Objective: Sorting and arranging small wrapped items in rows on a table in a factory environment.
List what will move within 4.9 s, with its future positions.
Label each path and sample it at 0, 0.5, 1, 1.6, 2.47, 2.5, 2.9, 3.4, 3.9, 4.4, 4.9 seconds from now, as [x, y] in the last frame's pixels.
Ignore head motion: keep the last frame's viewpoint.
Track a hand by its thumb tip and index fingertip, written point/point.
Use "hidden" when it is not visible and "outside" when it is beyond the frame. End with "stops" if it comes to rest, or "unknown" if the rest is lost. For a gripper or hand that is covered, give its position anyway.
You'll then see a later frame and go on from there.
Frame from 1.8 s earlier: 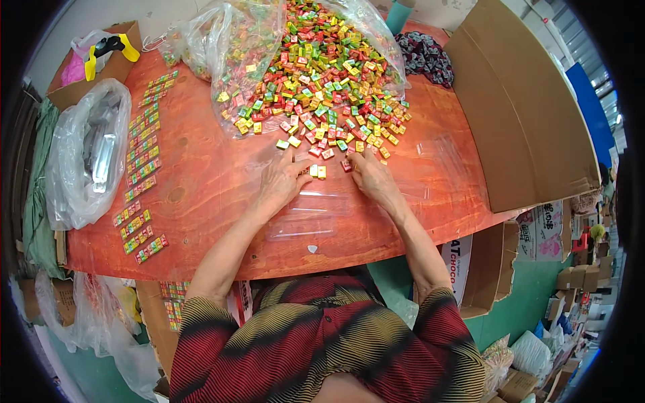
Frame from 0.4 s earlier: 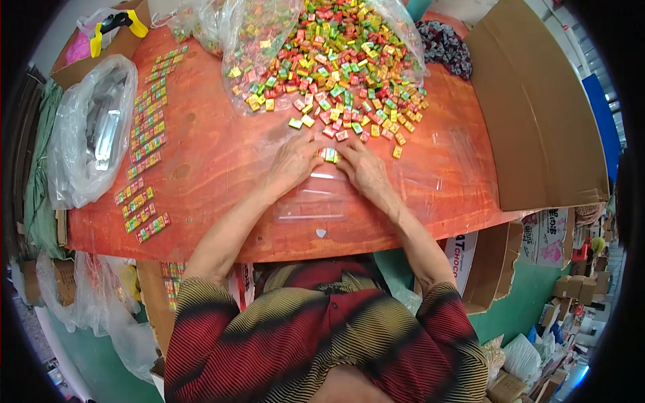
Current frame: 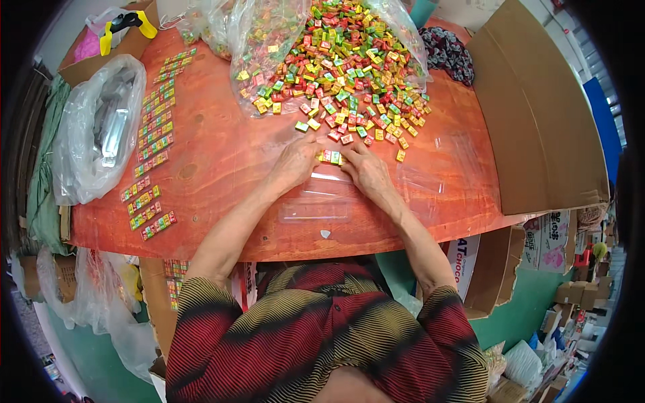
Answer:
row of wrapped candies: [331, 157] [324, 189] [313, 210] [311, 221] [306, 223] stops
row of wrapped candies: hidden hidden hidden hidden hidden hidden [332, 152] [332, 152] [327, 154] [321, 155] [318, 156]
clear plastic tray: [314, 212] [314, 212] [313, 212] [311, 222] stops
left hand: [318, 165]/[325, 150] [311, 201]/[315, 181] [307, 231]/[301, 205] [312, 244]/[309, 214] [317, 149]/[313, 140] [318, 151]/[314, 142] [324, 159]/[322, 150] [326, 162]/[326, 152] [325, 163]/[325, 147] [313, 165]/[312, 153] [321, 169]/[320, 147]
right hand: [347, 167]/[345, 156] [339, 196]/[338, 183] [338, 234]/[338, 211] unknown

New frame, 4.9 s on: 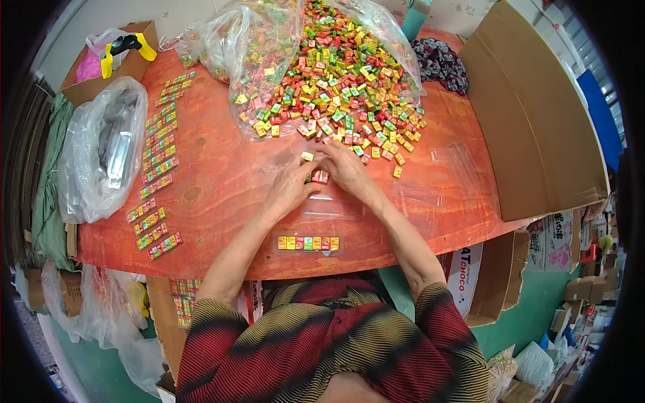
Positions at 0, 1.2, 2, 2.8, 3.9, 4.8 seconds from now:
row of wrapped candies: [319, 176] [318, 174] [327, 172] [331, 171] [336, 174] [337, 172]
left hand: [322, 189]/[320, 168] [321, 186]/[323, 164] [333, 180]/[332, 167] [333, 179]/[334, 163] [331, 183]/[334, 164] [328, 180]/[335, 164]
right hand: [326, 164]/[319, 151] [325, 186]/[329, 170] [363, 168]/[360, 161] [357, 180]/[354, 157] [348, 188]/[344, 168] [350, 183]/[342, 163]

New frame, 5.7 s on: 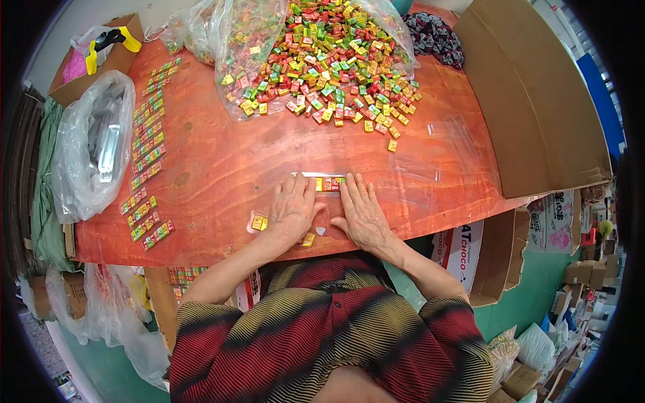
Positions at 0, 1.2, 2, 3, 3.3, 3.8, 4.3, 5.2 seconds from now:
row of wrapped candies: [282, 230] [282, 230] [236, 210] [219, 203] stops
row of wrapped candies: [324, 184] [311, 179] [248, 180] [225, 174] stops
clear plastic tray: [280, 231] [280, 231] [237, 212] [221, 204] stops
clear plastic tray: [324, 182] [310, 177] [250, 180] [227, 174] stops
clear plastic tray: [410, 189] [410, 189] [409, 186] [346, 225] stops
clear plastic tray: [416, 168] [416, 168] [416, 168] [359, 186] stops
orange wrapped candy: hidden hidden hidden hidden hidden [324, 156] [324, 156] [355, 149]
left hand: [322, 208]/[314, 180] [311, 220]/[301, 182] [256, 211]/[243, 179] [283, 105]/[276, 89] [294, 113]/[287, 93] [297, 156]/[295, 136] [301, 161]/[303, 141] [303, 155]/[305, 140]
right hand: [337, 219]/[346, 185] [337, 212]/[344, 168] [397, 180]/[402, 157] [328, 116]/[326, 99] [313, 105]/[312, 81] [344, 170]/[340, 147] [343, 178]/[341, 162] [360, 146]/[350, 138]

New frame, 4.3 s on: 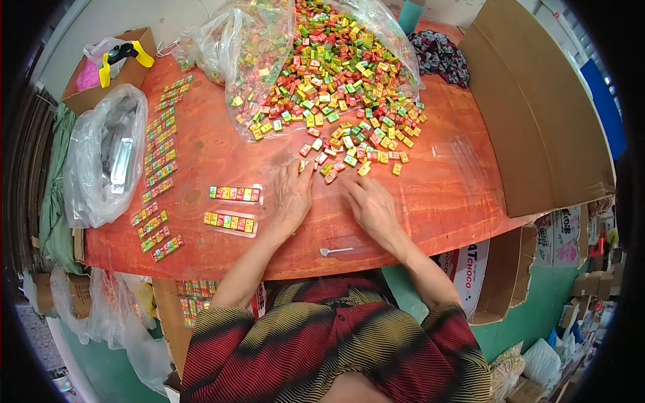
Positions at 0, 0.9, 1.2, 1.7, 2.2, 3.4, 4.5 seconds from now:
row of wrapped candies: hidden hidden hidden hidden hidden [316, 175] [337, 172]
orange wrapped candy: [331, 176] [362, 170] [380, 184] hidden hidden hidden hidden
left hand: [309, 182]/[311, 162] [312, 176]/[313, 162] [309, 177]/[309, 163] [299, 176]/[300, 160] [309, 184]/[314, 164] [312, 186]/[312, 165] [340, 185]/[345, 163]
right hand: [350, 199]/[348, 184] [367, 168]/[357, 160] [384, 179]/[375, 171] [427, 227]/[426, 213] [484, 223]/[486, 214] [332, 179]/[327, 171] [365, 180]/[371, 171]

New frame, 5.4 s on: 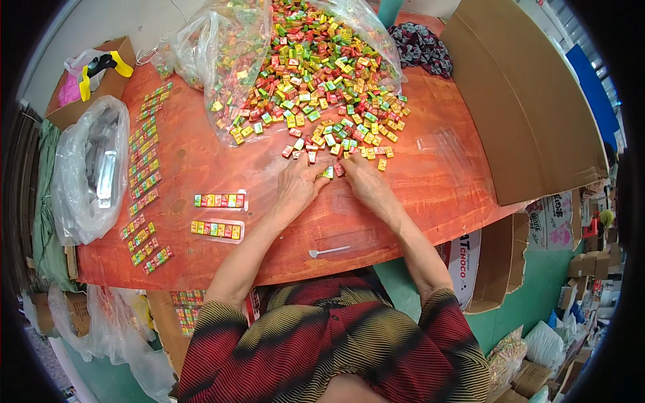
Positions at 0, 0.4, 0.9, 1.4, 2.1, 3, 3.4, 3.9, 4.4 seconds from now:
row of wrapped candies: [328, 172] [326, 176] [322, 175] [329, 175] [332, 188] [341, 236] [342, 237] stops
left hand: [327, 183]/[331, 164] [318, 186]/[321, 167] [305, 187]/[311, 166] [320, 189]/[324, 165] [326, 194]/[328, 178] [337, 275]/[329, 237] [328, 266]/[314, 228] [327, 256]/[318, 226] [321, 251]/[314, 222]
right hand: [351, 175]/[349, 166] [349, 179]/[347, 161] [367, 181]/[372, 170] [348, 188]/[345, 163] [348, 194]/[338, 179] [352, 275]/[364, 236] unknown

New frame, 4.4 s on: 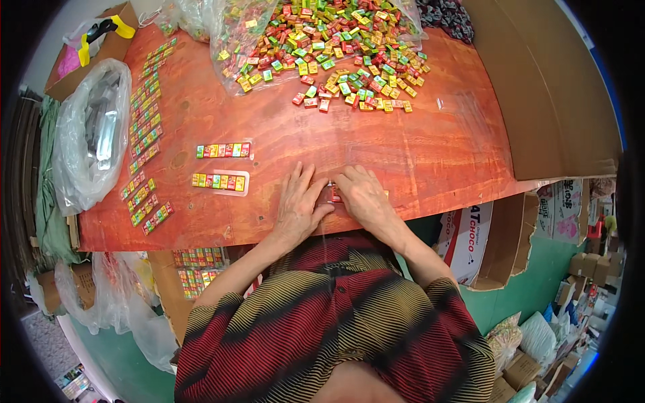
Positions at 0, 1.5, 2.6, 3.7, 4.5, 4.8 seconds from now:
row of wrapped candies: [219, 181] [219, 181] [189, 170] [188, 168] [207, 162] [214, 155]
row of wrapped candies: [223, 150] [223, 150] [223, 150] [208, 143] [200, 144] [197, 142]
row of wrapped candies: [357, 195] [361, 190] [237, 198] [204, 212] [206, 195] [201, 190]
clear plastic tray: [221, 182] [221, 182] [191, 171] [191, 170] [208, 163] [216, 157]
clear plastic tray: [225, 150] [225, 150] [225, 150] [209, 145] [201, 145] [199, 143]
clear plastic tray: [357, 196] [361, 191] [237, 197] [205, 213] [207, 197] [203, 191]
clear plastic tray: [376, 155] [376, 155] [355, 181] [338, 177] stops
left hand: [330, 208]/[323, 177] [336, 211]/[329, 179] [238, 220]/[237, 199] [221, 219]/[214, 199] [230, 197]/[217, 182] [231, 190]/[218, 171]
right hand: [343, 195]/[339, 181] [339, 203]/[336, 183] [334, 211]/[320, 197] [240, 154]/[233, 141] [229, 164]/[216, 145] [267, 167]/[254, 147]

